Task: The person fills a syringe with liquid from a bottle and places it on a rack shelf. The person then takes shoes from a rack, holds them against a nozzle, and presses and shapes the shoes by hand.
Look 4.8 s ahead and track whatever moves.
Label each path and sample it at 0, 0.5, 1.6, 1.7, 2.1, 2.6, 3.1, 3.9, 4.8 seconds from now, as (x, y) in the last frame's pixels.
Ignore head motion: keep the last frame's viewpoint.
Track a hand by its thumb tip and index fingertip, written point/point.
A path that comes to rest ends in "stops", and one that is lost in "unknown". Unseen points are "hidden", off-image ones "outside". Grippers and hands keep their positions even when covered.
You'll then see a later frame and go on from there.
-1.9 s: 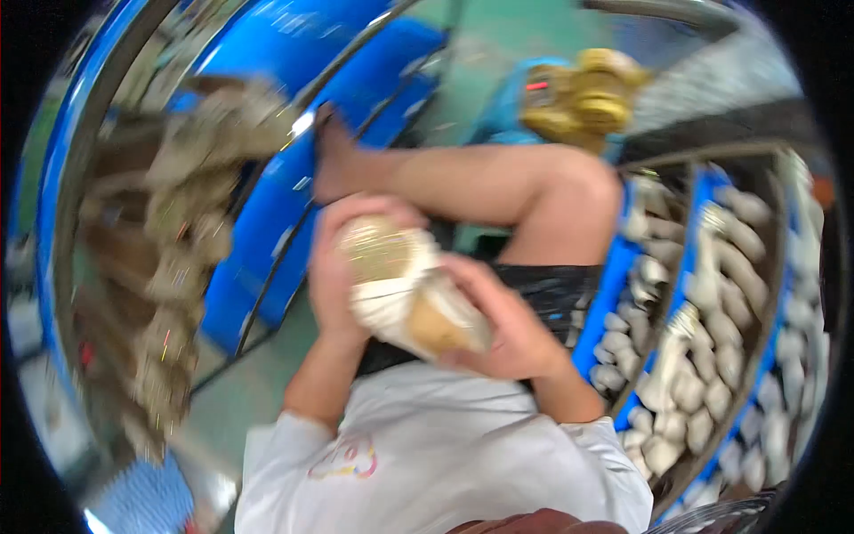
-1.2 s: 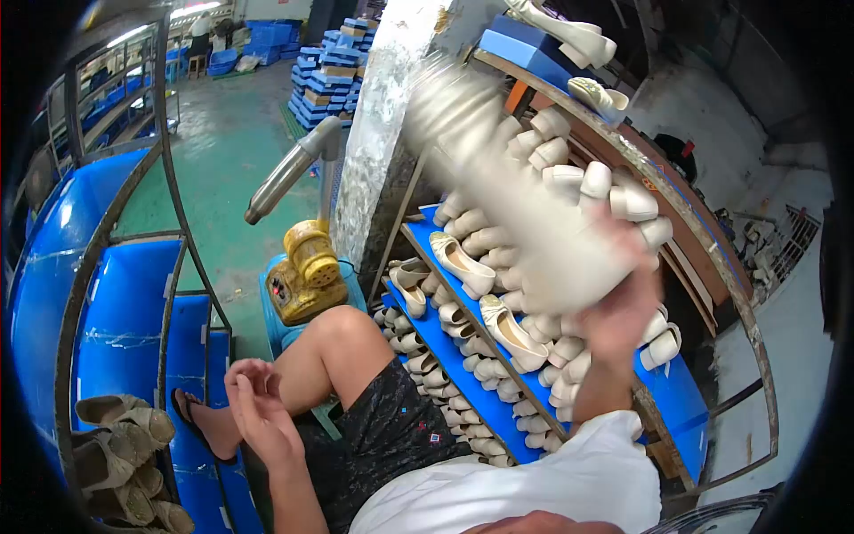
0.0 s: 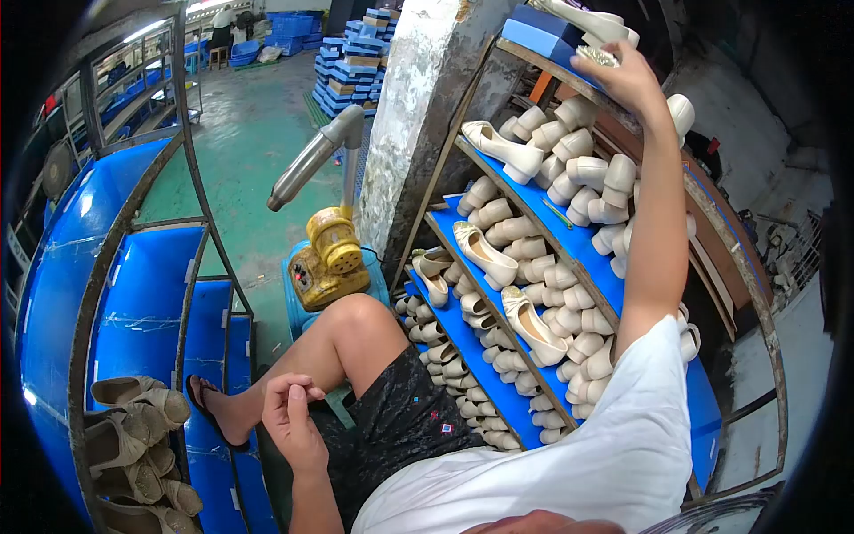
cream flat shoe with gold rhinestone toe: (596, 57) (316, 344) (309, 385) (306, 392) (305, 410) (258, 284) (264, 263) (250, 418) (272, 428)
left hand: (294, 386)/(304, 381) (352, 374)/(272, 341) (329, 398)/(278, 359) (333, 398)/(284, 360) (322, 421)/(288, 384) (268, 411)/(247, 396) (264, 417)/(252, 405) (253, 436)/(202, 423) (251, 442)/(232, 439)
right hand: (579, 62)/(608, 46) (320, 321)/(302, 292) (303, 379)/(296, 341) (302, 391)/(295, 346) (304, 422)/(270, 372) (249, 252)/(248, 227) (269, 240)/(273, 213) (245, 411)/(210, 399) (262, 440)/(230, 423)

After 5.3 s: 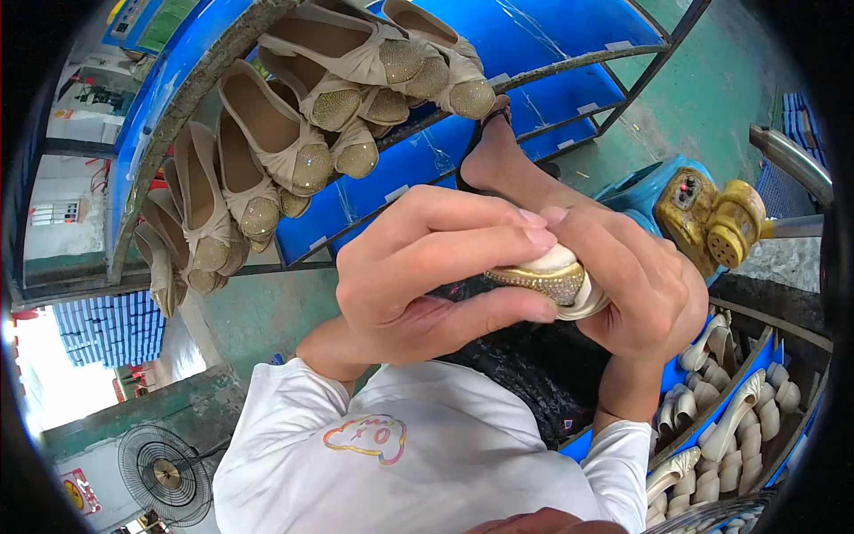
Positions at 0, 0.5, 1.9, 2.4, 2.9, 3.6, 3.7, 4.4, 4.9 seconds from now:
cream flat shoe with gold rhinestone toe: (550, 280) (668, 142) (564, 217) (539, 291) (533, 283) (547, 302) (547, 307) (543, 300) (531, 282)
left hand: (542, 312)/(546, 241) (524, 270)/(525, 213) (548, 276)/(517, 156) (530, 310)/(517, 261) (514, 275)/(512, 248) (539, 327)/(540, 261) (536, 332)/(536, 268) (528, 308)/(521, 274) (531, 315)/(522, 238)
right hand: (536, 270)/(558, 216) (703, 123)/(714, 91) (565, 216)/(577, 152) (518, 282)/(539, 224) (526, 271)/(511, 219) (544, 283)/(551, 234) (538, 283)/(557, 236) (547, 286)/(540, 232) (537, 263)/(556, 225)

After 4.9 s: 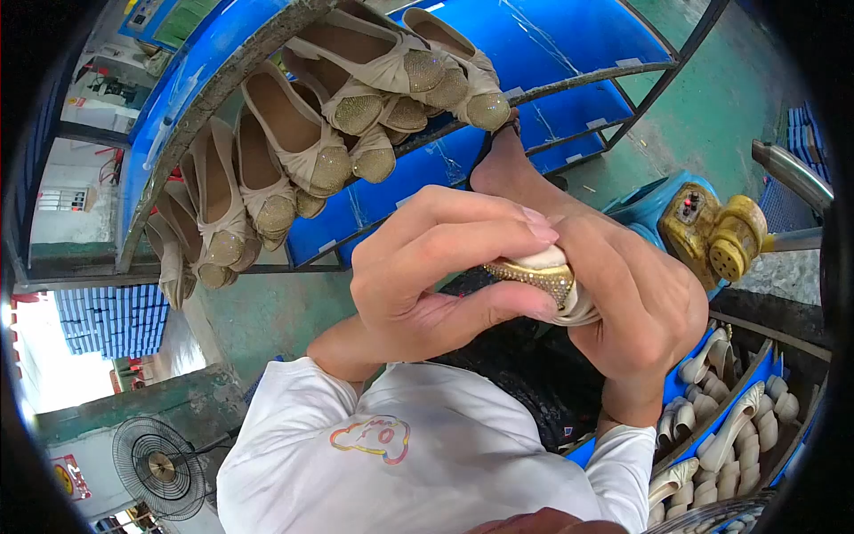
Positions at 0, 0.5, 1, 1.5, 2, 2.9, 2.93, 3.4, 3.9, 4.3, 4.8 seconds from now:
cream flat shoe with gold rhinestone toe: (544, 280) (542, 318) (555, 310) (552, 307) (556, 303) (507, 330) (506, 330) (517, 307) (520, 296) (505, 269) (518, 279)
left hand: (544, 311)/(540, 238) (540, 375)/(534, 284) (545, 345)/(530, 280) (544, 337)/(549, 267) (547, 315)/(543, 274) (515, 302)/(529, 233) (518, 304)/(529, 235) (546, 328)/(539, 254) (545, 316)/(543, 253) (502, 321)/(472, 217) (499, 322)/(472, 245)
right hand: (550, 265)/(568, 230) (539, 297)/(552, 257) (532, 295)/(550, 258) (541, 281)/(566, 245) (566, 287)/(566, 248) (573, 296)/(562, 262) (572, 297)/(565, 263) (568, 313)/(574, 281) (572, 310)/(587, 279) (549, 269)/(549, 210) (559, 272)/(553, 221)

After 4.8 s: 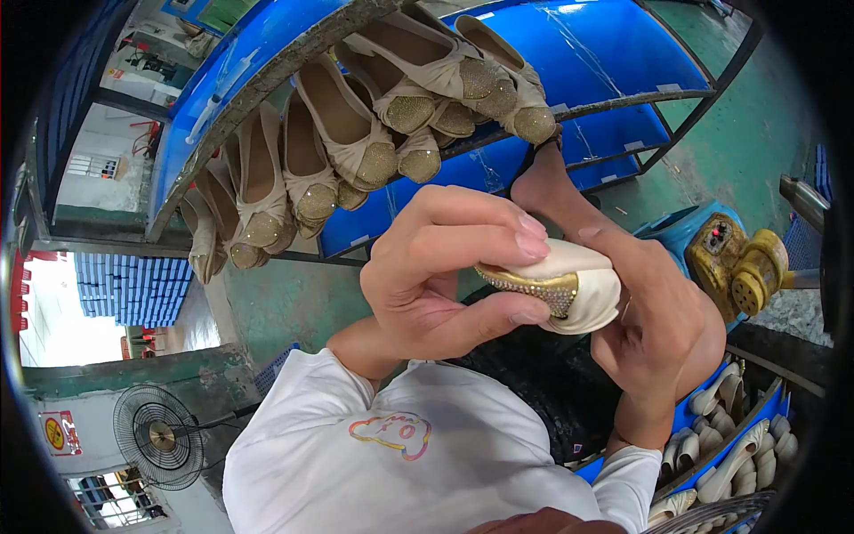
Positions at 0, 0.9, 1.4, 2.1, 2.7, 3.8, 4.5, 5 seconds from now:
cream flat shoe with gold rhinestone toe: hidden hidden hidden hidden hidden hidden (707, 452) (713, 353)
cream flat shoe with gold rhinestone toe: (560, 286) (566, 304) (550, 344) (577, 343) hidden hidden (652, 392) (653, 341)
left hand: (541, 324)/(528, 248) (526, 345)/(550, 222) (453, 291)/(590, 229) (583, 178)/(647, 216) (738, 364)/(755, 396) (654, 423)/(671, 426) (638, 314)/(692, 382) (650, 332)/(687, 342)
right hand: (594, 285)/(596, 236) (587, 302)/(583, 248) (551, 351)/(545, 295) (534, 448)/(546, 438) unknown

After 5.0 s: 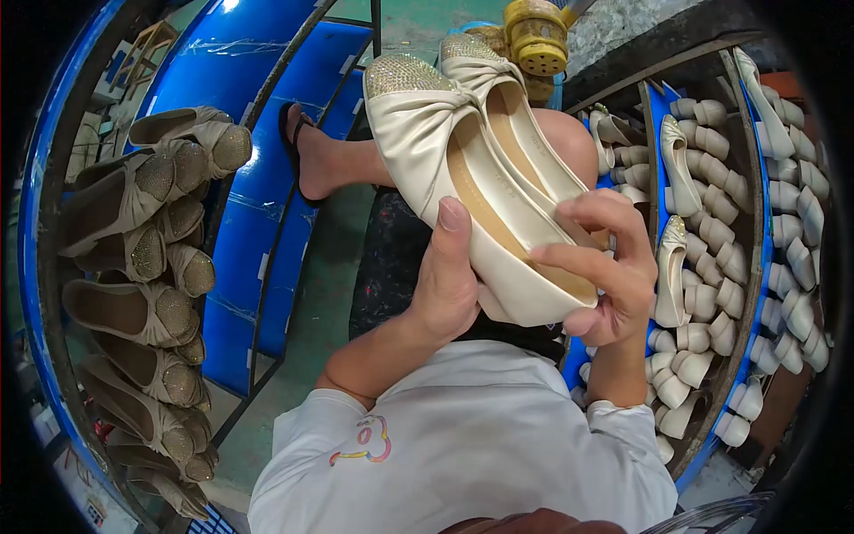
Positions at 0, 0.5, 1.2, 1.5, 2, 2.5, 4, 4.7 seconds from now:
cream flat shoe with gold rhinestone toe: (520, 140) (554, 146) (683, 374) (554, 439) (529, 406) (539, 387) hidden hidden
cream flat shoe with gold rhinestone toe: (467, 194) (488, 198) (617, 323) (594, 370) (582, 363) (584, 368) (543, 388) (555, 385)
left hand: (437, 200)/(510, 152) (473, 225)/(518, 165) (628, 299)/(626, 295) (619, 334)/(617, 353) (601, 340)/(597, 348) (600, 354)/(590, 352) (603, 385)/(606, 361) (598, 368)/(605, 351)
right hand: (562, 318)/(584, 273) (589, 282)/(611, 238) (615, 410)/(635, 388) (531, 461)/(545, 448) (515, 404)/(525, 408) (537, 377)/(545, 385) (542, 379)/(549, 386) (547, 395)/(558, 390)

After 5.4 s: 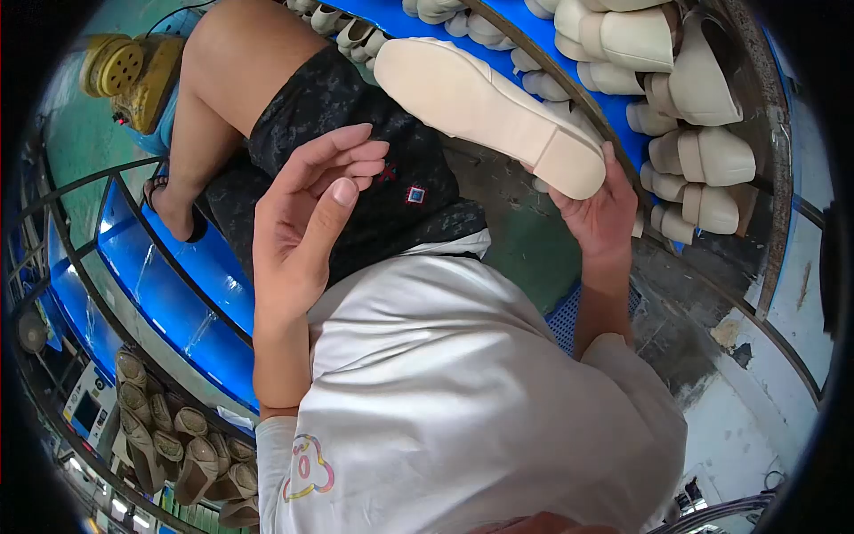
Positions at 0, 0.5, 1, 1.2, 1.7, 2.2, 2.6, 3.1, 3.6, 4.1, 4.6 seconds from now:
cream flat shoe with gold rhinestone toe: (491, 115) (509, 119) (521, 183) (524, 166) hidden hidden hidden hidden hidden hidden hidden
left hand: (352, 181)/(361, 131) (366, 180)/(377, 130) (374, 177)/(382, 131) (388, 181)/(396, 134) (331, 199)/(330, 145) (190, 355)/(187, 338) (220, 528)/(212, 526) unknown
right hand: (537, 166)/(553, 133) (549, 169)/(568, 143) (507, 195)/(520, 189) (512, 173)/(524, 168) (499, 153)/(504, 145) (109, 149)/(104, 144) (129, 385)/(131, 395) (211, 358)/(213, 355) (152, 382)/(138, 370) (105, 318)/(123, 315) (92, 319)/(108, 315)

